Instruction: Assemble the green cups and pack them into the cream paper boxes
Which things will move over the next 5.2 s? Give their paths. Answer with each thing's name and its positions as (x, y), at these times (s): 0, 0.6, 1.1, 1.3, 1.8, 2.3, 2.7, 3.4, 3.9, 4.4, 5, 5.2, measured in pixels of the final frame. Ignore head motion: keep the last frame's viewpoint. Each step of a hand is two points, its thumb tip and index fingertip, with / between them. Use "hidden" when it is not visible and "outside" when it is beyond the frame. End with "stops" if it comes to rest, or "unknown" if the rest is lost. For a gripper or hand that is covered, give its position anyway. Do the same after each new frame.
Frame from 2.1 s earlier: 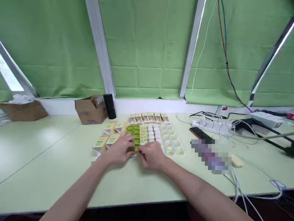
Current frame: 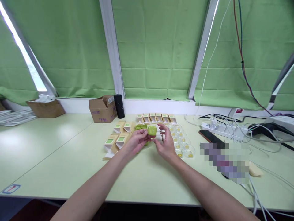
green plastic cup: (152, 131) (154, 133) (154, 134) (153, 132) (153, 132) (153, 132) (155, 131) (153, 135) (148, 129) (144, 126) stops
left hand: (150, 132)/(150, 133) (150, 138)/(154, 139) (149, 138)/(154, 131) (149, 135)/(152, 129) (151, 133)/(150, 127) (148, 132)/(150, 129) (150, 135)/(151, 129) (152, 140)/(154, 128) (150, 134)/(147, 124) (145, 128)/(142, 120) stops
right hand: (154, 139)/(159, 125) (154, 139)/(155, 129) (154, 135)/(155, 130) (153, 137)/(157, 126) (153, 139)/(155, 127) (154, 137)/(155, 129) (156, 135)/(155, 128) (154, 135)/(156, 128) (158, 134)/(155, 133) (156, 147)/(153, 144) (156, 146)/(153, 146) (155, 141)/(152, 142)

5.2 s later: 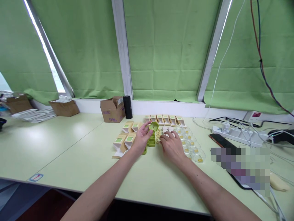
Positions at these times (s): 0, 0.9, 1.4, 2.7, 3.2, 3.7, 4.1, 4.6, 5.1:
green plastic cup: (154, 126) (157, 130) (158, 131) (160, 133) stops
small yellow loop: hidden (164, 131) (167, 133) (162, 134) hidden hidden hidden hidden (157, 136)
left hand: (154, 130)/(152, 121) (158, 134)/(156, 125) (158, 135)/(156, 126) (161, 138)/(159, 129) (163, 140)/(160, 131) (163, 142)/(160, 132) (162, 142)/(161, 132) (162, 141)/(159, 130) (157, 135)/(157, 135)
right hand: (163, 142)/(160, 143) (166, 132)/(164, 130) (168, 130)/(167, 133) (165, 136)/(163, 135) (166, 136)/(163, 135) (165, 136)/(162, 136) (166, 137)/(161, 135) (165, 140)/(160, 130) (165, 139)/(163, 130)

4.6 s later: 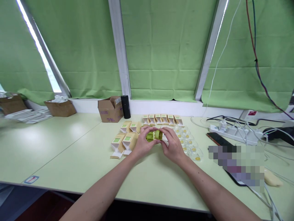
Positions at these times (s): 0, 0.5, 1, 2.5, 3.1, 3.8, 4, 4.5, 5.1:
left hand: (160, 140)/(157, 130) (155, 134)/(155, 135) (156, 135)/(155, 137) (155, 134)/(154, 138) (152, 132)/(152, 135) (157, 139)/(159, 130) stops
right hand: (163, 140)/(158, 129) (163, 139)/(161, 129) (163, 139)/(159, 131) (163, 139)/(159, 130) (163, 139)/(160, 129) (162, 139)/(157, 134) stops

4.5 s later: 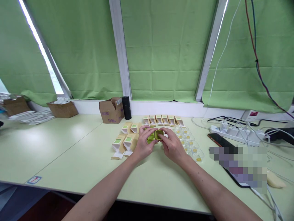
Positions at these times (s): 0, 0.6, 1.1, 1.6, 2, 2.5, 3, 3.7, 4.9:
green plastic cup: (159, 134) (160, 134) (160, 134) (163, 132) (161, 135) (159, 134) (151, 127) (151, 128) (156, 132)
small yellow loop: hidden hidden hidden (160, 131) (158, 132) (156, 133) (147, 128) hidden (151, 132)
white rounded insert: hidden hidden hidden (166, 146) (166, 146) (166, 146) (166, 146) (163, 135) (166, 132)
left hand: (157, 139)/(159, 129) (157, 140)/(158, 130) (158, 139)/(158, 129) (156, 138)/(158, 128) (159, 140)/(162, 129) (159, 138)/(159, 129) (153, 131)/(150, 123) (154, 133)/(150, 124) (158, 140)/(154, 128)
right hand: (163, 139)/(156, 135) (163, 139)/(157, 136) (163, 139)/(157, 136) (167, 129)/(165, 133) (166, 130)/(164, 139) (166, 131)/(165, 137) (167, 148)/(166, 142) (163, 137)/(164, 134) (163, 135)/(164, 130)

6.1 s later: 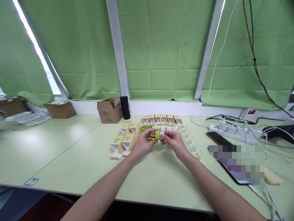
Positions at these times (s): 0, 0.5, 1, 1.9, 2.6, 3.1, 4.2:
left hand: (158, 142)/(158, 131) (159, 140)/(159, 130) (159, 138)/(158, 127) (159, 135)/(159, 128) (162, 137)/(161, 129) (161, 137)/(160, 128) (159, 138)/(156, 125)
right hand: (160, 134)/(160, 135) (160, 133)/(160, 130) (159, 134)/(160, 134) (160, 138)/(155, 130) (161, 138)/(155, 131) (160, 138)/(155, 130) (164, 130)/(163, 131)

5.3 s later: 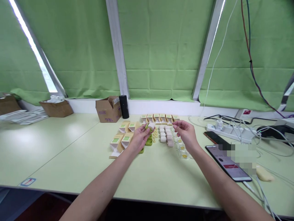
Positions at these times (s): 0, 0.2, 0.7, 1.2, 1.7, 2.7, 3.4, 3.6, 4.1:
green plastic cup: (149, 127) (148, 127) (148, 127) (147, 126) (148, 127) (147, 126) (151, 130) (152, 130) (154, 132)
white rounded insert: (152, 126) (151, 125) (151, 125) (149, 125) (149, 125) (150, 126) (155, 130) (156, 131) (158, 133)
clear cap with yellow sticker: (184, 154) (184, 154) (184, 151) (167, 123) (164, 131) (163, 137) (162, 134) stops
left hand: (151, 129)/(149, 124) (149, 128)/(148, 124) (150, 128)/(148, 123) (148, 127)/(146, 123) (149, 128)/(147, 123) (150, 130)/(147, 122) (155, 137)/(153, 126) (156, 137)/(155, 126) (155, 139)/(157, 128)
right hand: (173, 126)/(172, 125) (178, 138)/(175, 137) (187, 150)/(184, 152) (172, 124)/(171, 120) (168, 127)/(166, 127) (160, 140)/(159, 128) (161, 133)/(164, 128) stops

